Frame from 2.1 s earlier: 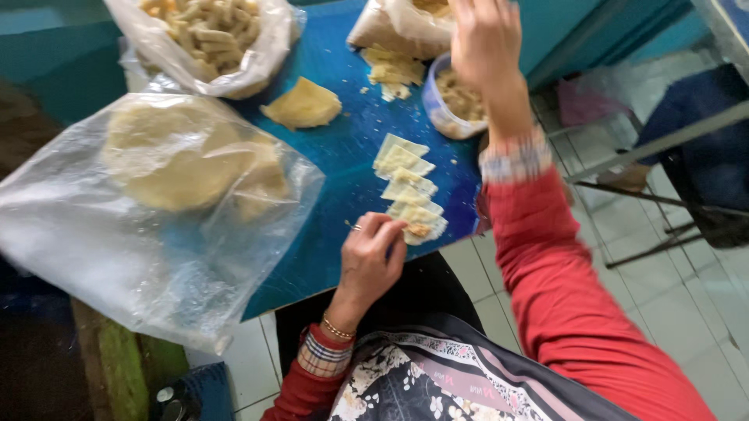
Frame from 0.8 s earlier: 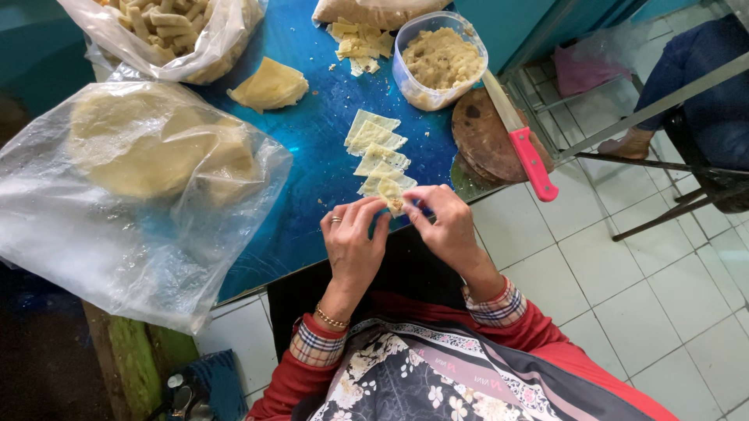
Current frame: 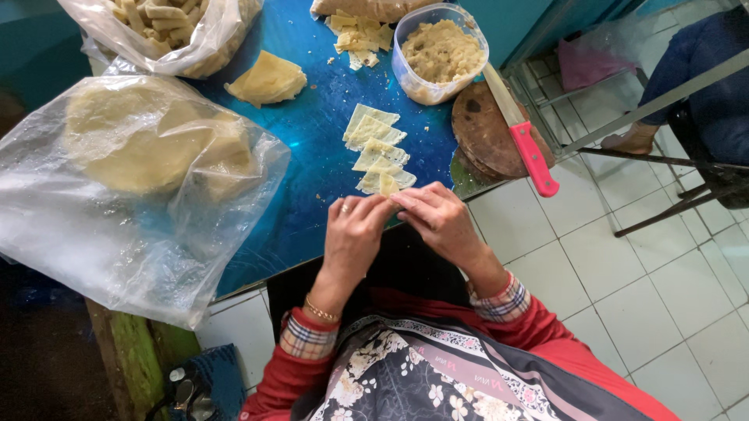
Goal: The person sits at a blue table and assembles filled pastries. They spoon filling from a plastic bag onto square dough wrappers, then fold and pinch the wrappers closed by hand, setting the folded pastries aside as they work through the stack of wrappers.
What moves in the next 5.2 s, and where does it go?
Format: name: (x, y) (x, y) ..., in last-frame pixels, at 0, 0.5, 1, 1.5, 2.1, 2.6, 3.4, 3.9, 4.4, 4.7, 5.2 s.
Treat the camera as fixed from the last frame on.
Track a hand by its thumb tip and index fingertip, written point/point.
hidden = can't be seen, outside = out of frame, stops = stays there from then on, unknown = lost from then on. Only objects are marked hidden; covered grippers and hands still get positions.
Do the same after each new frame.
small plastic spoon: hidden hidden hidden hidden hidden hidden outside outside outside outside (404, 159)
thin dough wrapper: (389, 188) (388, 189) (387, 199) (388, 198) (389, 199) (388, 206) hidden hidden hidden hidden hidden
left hand: (384, 214)/(391, 201) (383, 203)/(386, 200) (382, 206)/(375, 203) (387, 209)/(385, 209) (388, 208)/(385, 207) (384, 209)/(384, 205) (362, 203)/(366, 192) (366, 204)/(370, 195) (362, 200)/(366, 191) (360, 194)/(364, 187) (372, 186)/(383, 161)

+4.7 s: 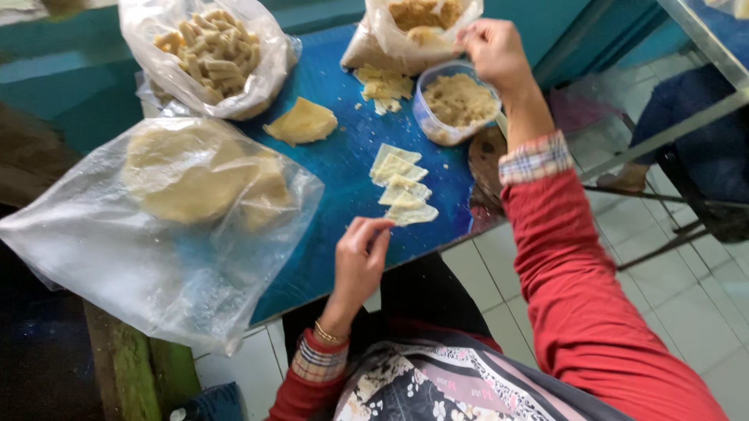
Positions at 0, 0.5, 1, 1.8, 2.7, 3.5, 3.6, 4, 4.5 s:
small plastic spoon: (433, 37) (431, 199) (431, 200) (440, 189) hidden (440, 18) (440, 18) (440, 18) hidden
left hand: (387, 230)/(390, 224) (397, 222)/(407, 200) (398, 227)/(411, 202) (402, 227)/(409, 209) (396, 219)/(397, 210) (394, 209)/(387, 204) (395, 208)/(389, 205) (406, 214)/(400, 204) (408, 219)/(409, 210)
right hand: (456, 31)/(461, 47) (439, 178)/(441, 180) (433, 184)/(443, 181) (453, 170)/(457, 169) unknown

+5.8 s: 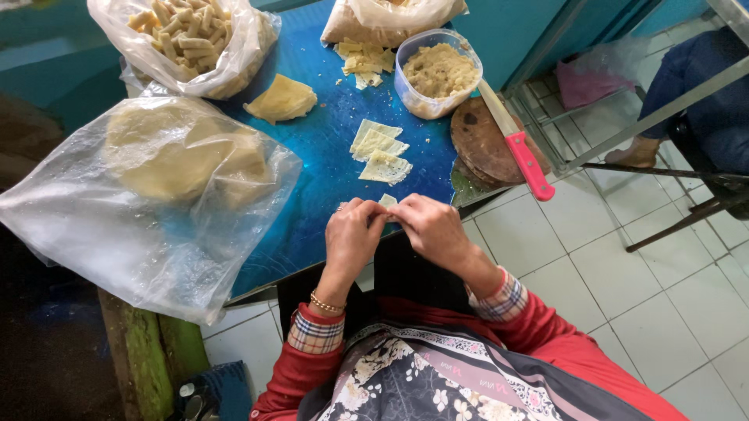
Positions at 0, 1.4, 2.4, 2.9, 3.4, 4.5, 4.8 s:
small plastic spoon: outside outside outside outside hidden (399, 111) (402, 160)
thin dough wrapper: (387, 203) (390, 208) (390, 205) (329, 95) hidden hidden hidden
left hand: (385, 215)/(381, 214) (386, 217)/(384, 217) (381, 209)/(384, 202) (374, 201)/(378, 193) (380, 212)/(383, 204) (368, 193)/(371, 183) (371, 184)/(383, 163)
right hand: (397, 216)/(391, 209) (393, 223)/(395, 217) (396, 226)/(393, 205) (335, 98)/(330, 77) unknown

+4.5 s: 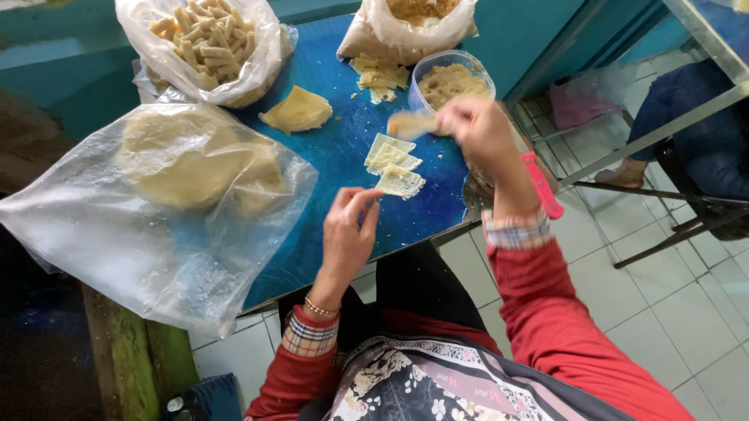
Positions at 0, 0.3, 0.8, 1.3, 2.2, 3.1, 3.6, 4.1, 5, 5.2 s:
small plastic spoon: (412, 124) (413, 171) (406, 178) (433, 5) (422, 152) (430, 135) (427, 75) (425, 14) stops
left hand: (376, 203)/(380, 193) (378, 194)/(391, 174) (375, 198)/(385, 182) (370, 200)/(371, 190) (375, 192)/(374, 186) (381, 194)/(373, 187) (383, 196)/(373, 193) (377, 189)/(369, 188) (374, 191)/(368, 180) (380, 190)/(377, 178)
right hand: (446, 113)/(444, 119) (429, 162)/(434, 163) (427, 176)/(427, 170) outside (452, 138)/(451, 139) (460, 138)/(455, 134) unknown

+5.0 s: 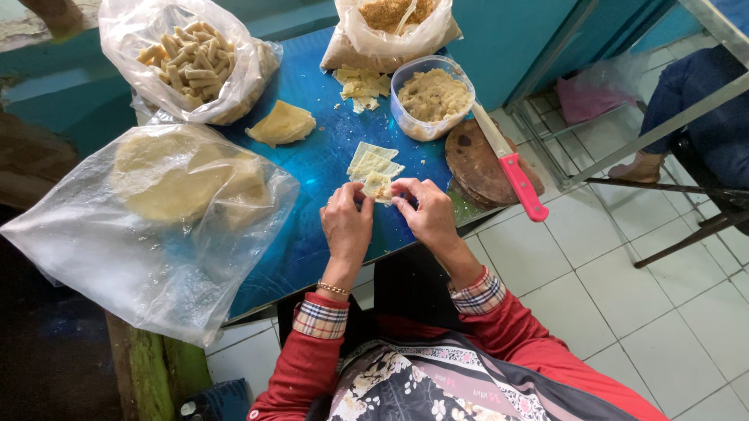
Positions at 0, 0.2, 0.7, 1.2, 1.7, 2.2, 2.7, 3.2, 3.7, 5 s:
thin dough wrapper: (378, 188) (381, 189) (377, 182) (385, 198) (386, 203) (389, 202) (393, 205) (391, 203) (390, 203) hidden
left hand: (370, 197)/(363, 187) (375, 197)/(371, 185) (379, 193)/(373, 194) (379, 208)/(381, 208) (381, 207)/(377, 204) (389, 209)/(385, 209) (392, 212)/(390, 212) (393, 210)/(392, 209) (392, 212)/(390, 209) (388, 221)/(393, 206)
right hand: (394, 199)/(394, 186) (393, 199)/(394, 184) (391, 197)/(382, 188) (389, 211)/(393, 203) (392, 216)/(392, 209) (396, 213)/(398, 205) (407, 209)/(403, 199) (404, 212)/(402, 203) (401, 207)/(402, 201) outside

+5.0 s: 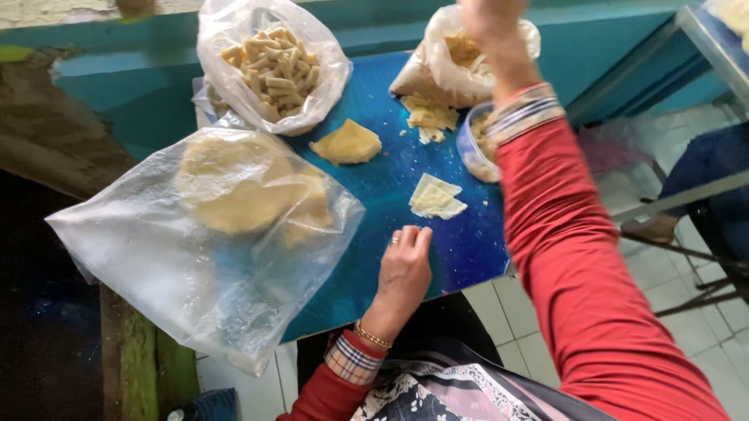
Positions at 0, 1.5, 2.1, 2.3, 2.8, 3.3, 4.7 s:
small plastic spoon: (477, 63) (477, 47) (444, 190) (442, 191) (448, 196) (453, 197) hidden
left hand: (420, 247)/(428, 233) (408, 225)/(413, 218) (403, 195)/(418, 180) (404, 206)/(422, 191) (401, 209)/(417, 196) (403, 209)/(413, 194) (407, 204)/(399, 203)
right hand: (468, 23)/(469, 14) (496, 50)/(491, 47) (461, 185)/(456, 182) (458, 188)/(453, 184) (464, 194)/(458, 190) (470, 194)/(464, 189) (466, 85)/(461, 75)

